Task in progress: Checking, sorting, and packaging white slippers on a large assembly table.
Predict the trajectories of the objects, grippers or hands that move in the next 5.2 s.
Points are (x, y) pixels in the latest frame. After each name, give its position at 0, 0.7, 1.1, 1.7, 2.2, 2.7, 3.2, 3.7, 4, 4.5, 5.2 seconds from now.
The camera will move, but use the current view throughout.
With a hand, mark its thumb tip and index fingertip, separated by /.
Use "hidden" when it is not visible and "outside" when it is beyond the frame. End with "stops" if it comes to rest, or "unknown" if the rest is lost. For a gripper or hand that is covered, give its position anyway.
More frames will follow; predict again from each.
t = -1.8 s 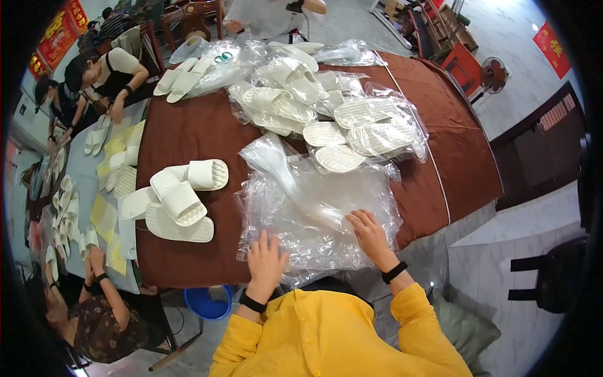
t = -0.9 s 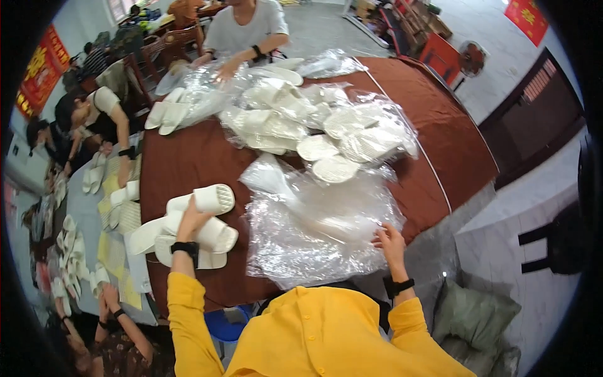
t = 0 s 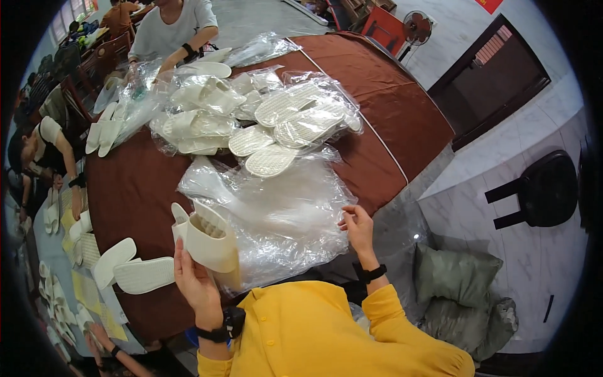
thin plastic tie: hidden hidden (229, 300) (216, 303) (215, 284) hidden hidden hidden hidden hidden hidden
left hand: (185, 251)/(182, 237) (219, 251)/(193, 234) (237, 296)/(233, 278) (220, 308)/(216, 307) (212, 296)/(208, 294) (201, 281)/(198, 282) (201, 261)/(198, 263) (206, 250)/(203, 252) (208, 250)/(201, 243) (207, 241)/(203, 237) (210, 246)/(206, 239)
right hand: (345, 213)/(343, 209) (488, 202)/(485, 199) (240, 303)/(232, 306) (271, 272)/(264, 270) (233, 272)/(227, 270) (238, 264)/(233, 261) (249, 266)/(232, 255) (236, 190)/(235, 186) (216, 190)/(211, 189) (208, 211)/(203, 210) (179, 217)/(176, 213)

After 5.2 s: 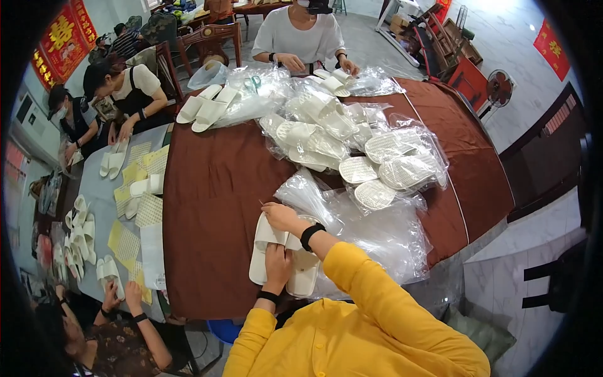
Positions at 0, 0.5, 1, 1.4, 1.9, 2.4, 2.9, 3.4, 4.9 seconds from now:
pair of white slippers: (285, 254) (287, 251) (286, 250) (283, 253) (281, 255) (282, 256) (283, 256) (284, 256) (234, 258)
thin plastic tie: hidden (269, 226) (281, 226) (284, 230) (285, 246) (288, 249) (288, 251) (287, 251) hidden
left hand: (288, 251)/(285, 244) (263, 234)/(262, 220) (271, 229)/(271, 224) (275, 238)/(276, 233) (280, 250)/(281, 247) (281, 255)/(283, 251) (282, 256)/(285, 252) (283, 257)/(284, 253) (213, 254)/(209, 240)
right hand: (265, 216)/(261, 211) (284, 229)/(272, 222) (291, 229)/(284, 219) (294, 232)/(295, 226) (295, 247)/(294, 242) (294, 252)/(295, 246) (293, 254)/(295, 248) unknown

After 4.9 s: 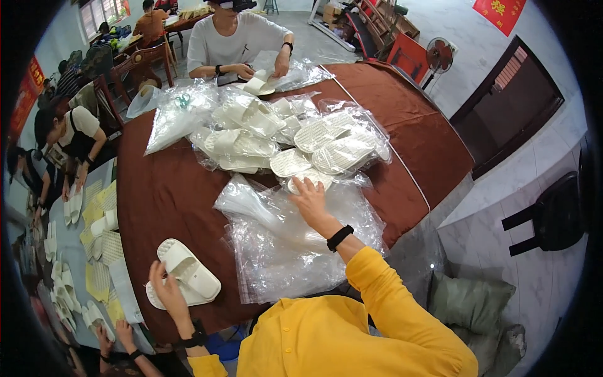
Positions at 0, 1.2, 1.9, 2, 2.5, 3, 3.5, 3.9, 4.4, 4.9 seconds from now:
pair of white slippers: (186, 276) (150, 297) (150, 297) (150, 297) (150, 297) (170, 298) (178, 300) stops
pair of white slippers: (301, 172) (214, 259) (190, 248) (188, 247) (162, 254) stops
clear plastic bag: (306, 174) (203, 269) (187, 257) (187, 256) (211, 232) (219, 238) (219, 238) hidden hidden hidden
long packet of plastic ties: (269, 219) (269, 219) (269, 219) (269, 219) (269, 219) (269, 219) (269, 219) (269, 219) (271, 188) (266, 216)
left hand: (170, 276)/(163, 264) (183, 288)/(186, 288) (170, 292)/(156, 281) (177, 287)/(160, 275) (239, 297)/(237, 288) (193, 281)/(190, 274) (312, 290)/(306, 252) (316, 274)/(324, 252) (325, 276)/(331, 256) (342, 275)/(333, 256)
right hand: (296, 202)/(294, 200) (262, 251)/(254, 232) (228, 268)/(205, 249) (220, 275)/(195, 256) (227, 259)/(205, 226) (311, 269)/(306, 229) (340, 266)/(337, 230) (336, 248)/(321, 234) (332, 166)/(318, 161) (355, 186)/(348, 178)

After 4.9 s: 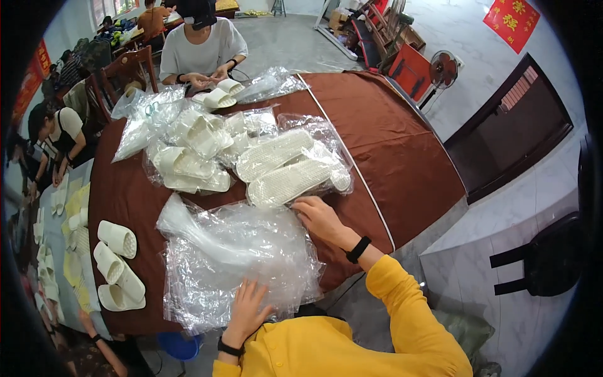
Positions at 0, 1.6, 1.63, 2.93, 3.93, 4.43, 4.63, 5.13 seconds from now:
pair of white slippers: (290, 181) (163, 149) (156, 148) (180, 241) (112, 228) (115, 213) stops
clear plastic bag: (296, 181) (127, 173) (117, 175) (156, 268) (56, 193) (156, 265) (161, 267) (156, 267)
left hand: (273, 309)/(267, 288) (154, 265)/(180, 253) (149, 265)/(176, 252) (162, 310)/(150, 287) (123, 328)/(108, 321) (133, 303)/(158, 291) (160, 304)/(172, 296) (163, 307)/(170, 298)
right hand: (299, 219)/(292, 209) (163, 93)/(172, 89) (150, 104)/(160, 97) (191, 278)/(179, 263) (70, 232)/(57, 212) (194, 305)/(187, 305) (206, 322)/(200, 321) (214, 304)/(195, 296)

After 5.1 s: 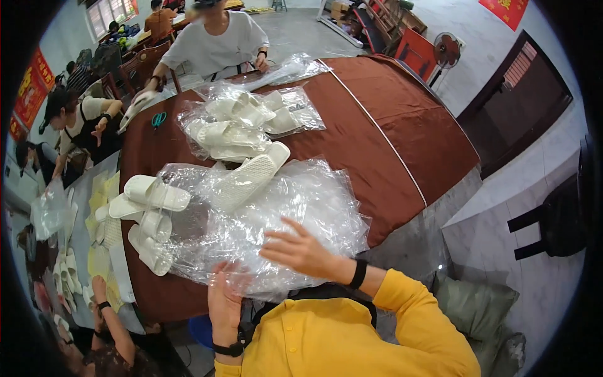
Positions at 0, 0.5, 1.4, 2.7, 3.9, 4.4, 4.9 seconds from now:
clear plastic bag: (212, 231) (258, 231) hidden hidden hidden hidden hidden
pair of white slippers: (251, 177) (251, 177) (247, 179) (180, 210) stops
bagged pair of white slippers: (237, 110) (237, 110) (237, 110) (248, 116) (245, 178) (276, 151) (278, 144)
left hand: (221, 274)/(227, 264) (278, 273)/(275, 238) (293, 262)/(288, 230) (302, 268)/(295, 235) (197, 240)/(193, 232) (235, 262)/(211, 259) (262, 254)/(261, 256)
right hand: (277, 260)/(260, 253) (313, 240)/(300, 241) (262, 197)/(228, 174) (254, 124)/(270, 103) (276, 200)/(275, 184) (315, 157)/(314, 151) (333, 205)/(348, 185)

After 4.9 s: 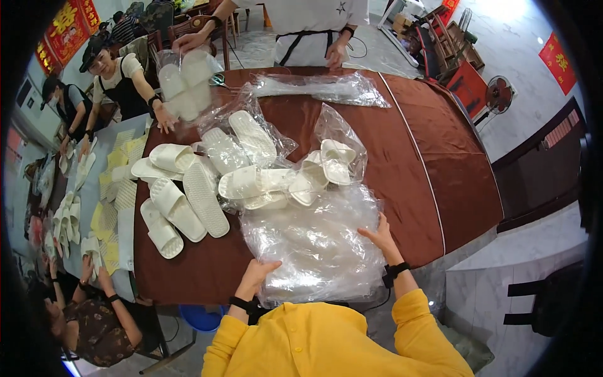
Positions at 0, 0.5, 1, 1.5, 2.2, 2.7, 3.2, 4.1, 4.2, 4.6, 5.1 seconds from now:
stack of clear plastic bags: (316, 245) (324, 226) (326, 252) (77, 138) (53, 115) (81, 134) (72, 158) stops
bagged pair of white slippers: (256, 187) (256, 187) (256, 187) (256, 187) (256, 187) (256, 187) (256, 187) (270, 182) (256, 189) (223, 247) (201, 257)
long packet of plastic ties: hidden hidden hidden (303, 228) (293, 234) (285, 226) (310, 226) (320, 217) stops
left hand: (278, 260)/(275, 261) (265, 222)/(266, 221) (180, 215)/(190, 184) (23, 203)/(22, 185) (47, 134)/(53, 127) (69, 155)/(75, 153) (85, 174)/(92, 174) (251, 172)/(253, 166) (241, 172)/(249, 162) (172, 249)/(171, 237) (145, 270)/(156, 272)
right hand: (360, 230)/(379, 213) (392, 199)/(382, 182) (383, 183)/(372, 182) (315, 228)/(312, 207) (308, 259)/(304, 232) (304, 255)/(301, 225) (326, 239)/(316, 225) (346, 258)/(328, 248) (336, 255)/(324, 245) (290, 236)/(289, 229) (248, 231)/(241, 220)

